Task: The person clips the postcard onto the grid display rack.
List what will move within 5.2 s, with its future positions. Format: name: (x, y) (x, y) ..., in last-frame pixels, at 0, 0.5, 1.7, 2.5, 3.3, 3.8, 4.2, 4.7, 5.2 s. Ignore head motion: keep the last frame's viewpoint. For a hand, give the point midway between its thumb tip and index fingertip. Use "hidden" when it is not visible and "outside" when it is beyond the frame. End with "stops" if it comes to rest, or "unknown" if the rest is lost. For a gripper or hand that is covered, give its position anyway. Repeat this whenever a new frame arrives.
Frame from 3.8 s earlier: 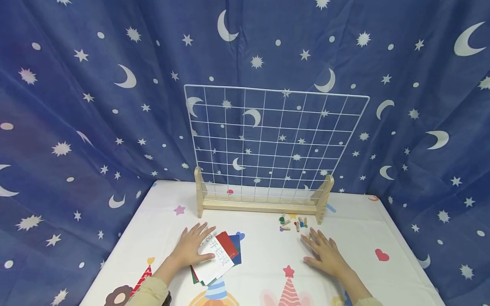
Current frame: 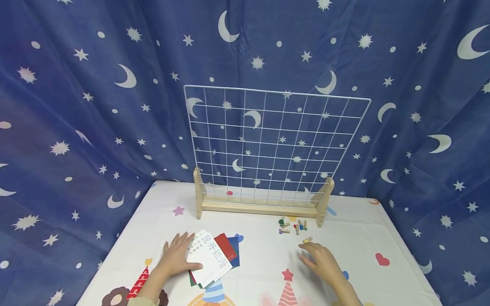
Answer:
white postcard with large gray calligraphy: (207, 254) (207, 254) (201, 241) (199, 237) (200, 238) (199, 240) (202, 239) (206, 234) (207, 227)
left hand: (198, 249) (196, 250) (190, 238) (183, 232) (191, 240) (191, 242) (196, 240) (198, 237) (200, 230)
right hand: (298, 251) (300, 253) (305, 253) (305, 252) (307, 248) (308, 243) stops

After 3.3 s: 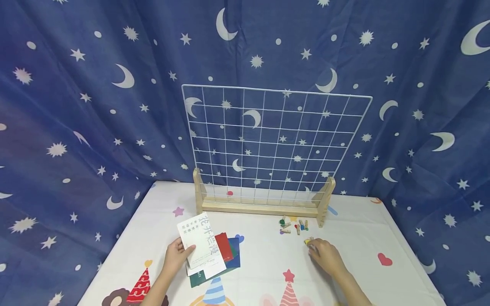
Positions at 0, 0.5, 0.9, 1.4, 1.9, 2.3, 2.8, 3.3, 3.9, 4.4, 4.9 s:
white postcard with large gray calligraphy: (199, 240) (199, 242) (203, 241) (205, 237) (206, 230) (206, 226) (206, 223) (207, 218) (205, 209) (206, 203) (206, 194)
wooden clip with yellow decoration: (309, 241) (309, 241) (306, 240) (306, 240) (305, 238) (306, 242) (306, 242) (307, 242) (305, 240) (305, 237) (302, 232)
left hand: (191, 241) (191, 243) (196, 241) (198, 238) (199, 231) (199, 227) (200, 224) (200, 219) (199, 210) (200, 205) (199, 194)
right hand: (308, 248) (309, 243) (308, 240) (307, 240) (306, 241) (307, 245) (306, 244) (305, 244) (302, 241) (302, 240) (298, 235)

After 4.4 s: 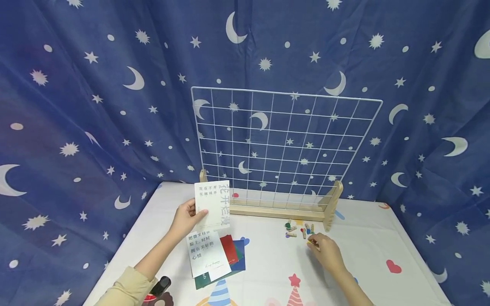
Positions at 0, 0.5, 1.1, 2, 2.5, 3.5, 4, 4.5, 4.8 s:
white postcard with large gray calligraphy: (213, 205) (213, 195) (214, 181) (211, 163) (211, 161) (214, 159) (214, 147) (215, 142) (215, 135)
wooden clip with yellow decoration: (312, 241) (309, 235) (303, 234) (290, 232) (289, 223) (270, 213) (255, 197) (252, 157) (247, 133)
left hand: (207, 206) (206, 196) (206, 181) (204, 166) (206, 164) (207, 162) (206, 150) (206, 144) (207, 138)
right hand: (308, 243) (304, 239) (300, 235) (289, 234) (286, 223) (270, 213) (257, 196) (253, 156) (250, 132)

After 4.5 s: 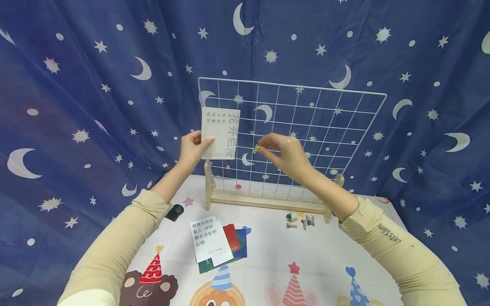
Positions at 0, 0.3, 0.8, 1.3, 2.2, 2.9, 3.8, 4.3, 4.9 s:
white postcard with large gray calligraphy: (220, 133) (220, 127) (223, 125) (223, 123) stops
wooden clip with yellow decoration: (257, 148) (253, 124) (250, 106) (245, 94) (242, 92) (242, 94) stops
left hand: (212, 136) (213, 130) (216, 127) (216, 125) (215, 122) (215, 122) stops
right hand: (258, 148) (255, 123) (252, 104) (247, 91) (245, 88) (245, 90) stops

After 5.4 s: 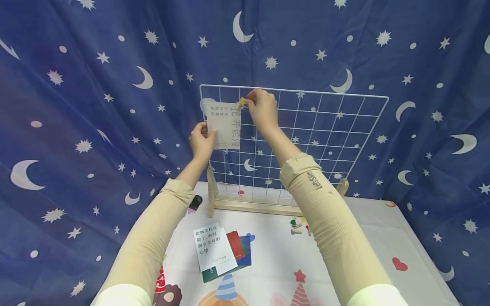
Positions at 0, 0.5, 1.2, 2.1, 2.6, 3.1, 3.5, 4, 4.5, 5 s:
left hand: (212, 126) (208, 126) (207, 133) (217, 149) (224, 156) (226, 164) (229, 172) (229, 182) (225, 194) (214, 204)
right hand: (246, 98) (252, 100) (253, 116) (258, 143) (262, 152) (266, 164) (269, 171) (275, 185) (283, 197) (295, 204)

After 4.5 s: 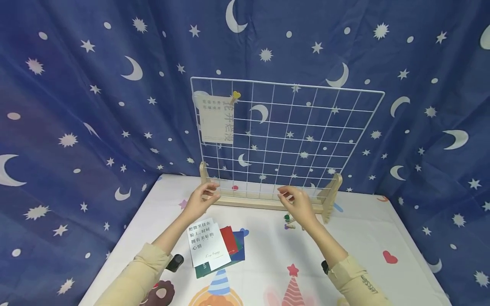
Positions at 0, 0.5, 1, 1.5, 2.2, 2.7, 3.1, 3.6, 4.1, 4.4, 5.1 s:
left hand: (219, 190) (208, 200) (197, 208) (193, 219) (192, 228) (192, 234) (193, 237) (193, 237) (192, 237) (193, 235) (193, 231)
right hand: (278, 193) (289, 200) (299, 206) (306, 214) (310, 221) (305, 223) (299, 226) (291, 231) stops

